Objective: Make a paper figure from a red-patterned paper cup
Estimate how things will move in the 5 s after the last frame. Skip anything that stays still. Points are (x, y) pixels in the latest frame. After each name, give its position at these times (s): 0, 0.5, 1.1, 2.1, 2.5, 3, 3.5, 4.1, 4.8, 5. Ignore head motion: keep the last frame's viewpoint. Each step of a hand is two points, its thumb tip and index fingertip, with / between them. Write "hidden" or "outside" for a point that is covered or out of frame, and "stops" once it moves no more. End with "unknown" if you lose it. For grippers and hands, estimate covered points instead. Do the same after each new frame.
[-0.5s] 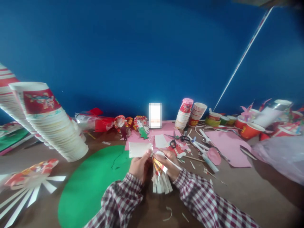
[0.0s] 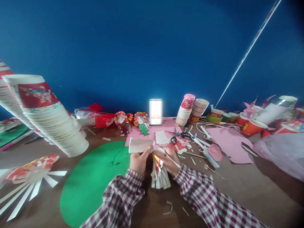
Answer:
fringed red-patterned paper cup: (160, 168) (162, 168) (165, 168) (168, 167) (169, 167) (165, 165) (161, 161) (161, 148) (145, 143) (147, 144)
small white adhesive sheet: (141, 146) (141, 146) (142, 143) (131, 138) (139, 125) (146, 130) stops
left hand: (152, 147)/(152, 150) (152, 145)/(152, 151) (153, 147)/(153, 147) (143, 141)/(142, 141) (143, 133)/(139, 131) (160, 145)/(159, 144) (156, 144)/(155, 144) (158, 158)/(157, 142) (151, 149)/(152, 146) (150, 149)/(155, 147)

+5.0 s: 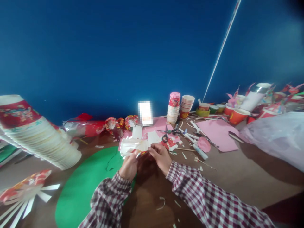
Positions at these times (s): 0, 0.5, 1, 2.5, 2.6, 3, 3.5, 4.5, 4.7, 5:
fringed red-patterned paper cup: (135, 146) (137, 145) (130, 147) (134, 150) (134, 150) (135, 148) (131, 147) (122, 146) stops
black-handled scissors: (167, 132) (167, 132) (167, 132) (168, 134) (167, 134) (166, 134) (160, 143) (153, 148) (152, 150) (153, 148)
left hand: (138, 151)/(144, 148) (138, 149)/(141, 145) (139, 148)/(139, 145) (144, 151)/(141, 142) unknown
right hand: (148, 147)/(149, 151) (149, 148)/(149, 149) (151, 147)/(149, 144) (172, 131)/(171, 130) (172, 131)/(171, 130) (166, 135)/(161, 132) (159, 141)/(154, 138) (152, 150)/(145, 146) (151, 154)/(142, 152) (152, 151)/(143, 146)

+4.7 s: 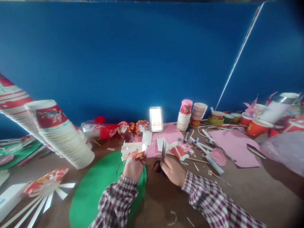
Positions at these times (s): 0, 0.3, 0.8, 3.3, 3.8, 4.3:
fringed red-patterned paper cup: (134, 151) (135, 151) (135, 151) (140, 154) (144, 156) (144, 156)
left hand: (138, 149)/(139, 151) (141, 151)/(139, 150) (140, 152)/(137, 150) (145, 154)/(142, 151) (147, 155)/(147, 153) (148, 155)/(147, 154)
right hand: (162, 162)/(153, 159) (164, 159)/(155, 153) (163, 160)/(157, 155) (156, 165)/(154, 162) (159, 162)/(160, 165) (159, 161)/(161, 165)

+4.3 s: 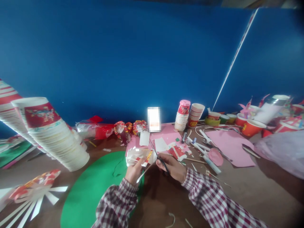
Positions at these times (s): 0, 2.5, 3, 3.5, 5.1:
fringed red-patterned paper cup: (142, 157) hidden (134, 157) (133, 157) (136, 158)
black-handled scissors: (158, 157) (153, 162) (153, 162) (152, 163) (153, 160)
right hand: (157, 162)/(159, 166) (149, 169)/(149, 167) (149, 167)/(149, 167) (149, 170)/(149, 171) (150, 168)/(151, 169)

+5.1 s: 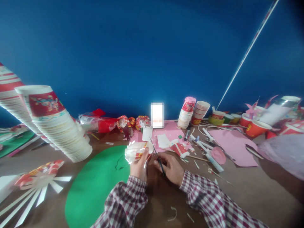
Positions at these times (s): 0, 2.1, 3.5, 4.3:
right hand: (154, 163)/(154, 164) (158, 157)/(158, 159) (156, 162)/(153, 160) (156, 163)/(156, 161)

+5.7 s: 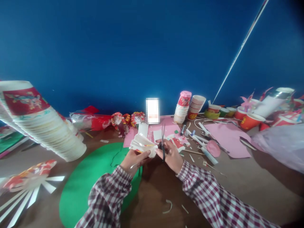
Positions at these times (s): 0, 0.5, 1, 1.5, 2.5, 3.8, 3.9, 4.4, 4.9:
fringed red-patterned paper cup: (144, 146) (147, 141) (147, 140) (148, 139) (147, 140) (145, 142) stops
black-handled scissors: (162, 143) (162, 143) (163, 142) (163, 143) (164, 142) (156, 145) stops
left hand: (151, 150)/(150, 147) (137, 141)/(140, 142) (141, 147)/(144, 140) (144, 149)/(145, 144) (146, 148)/(150, 142) (141, 144)/(147, 142) stops

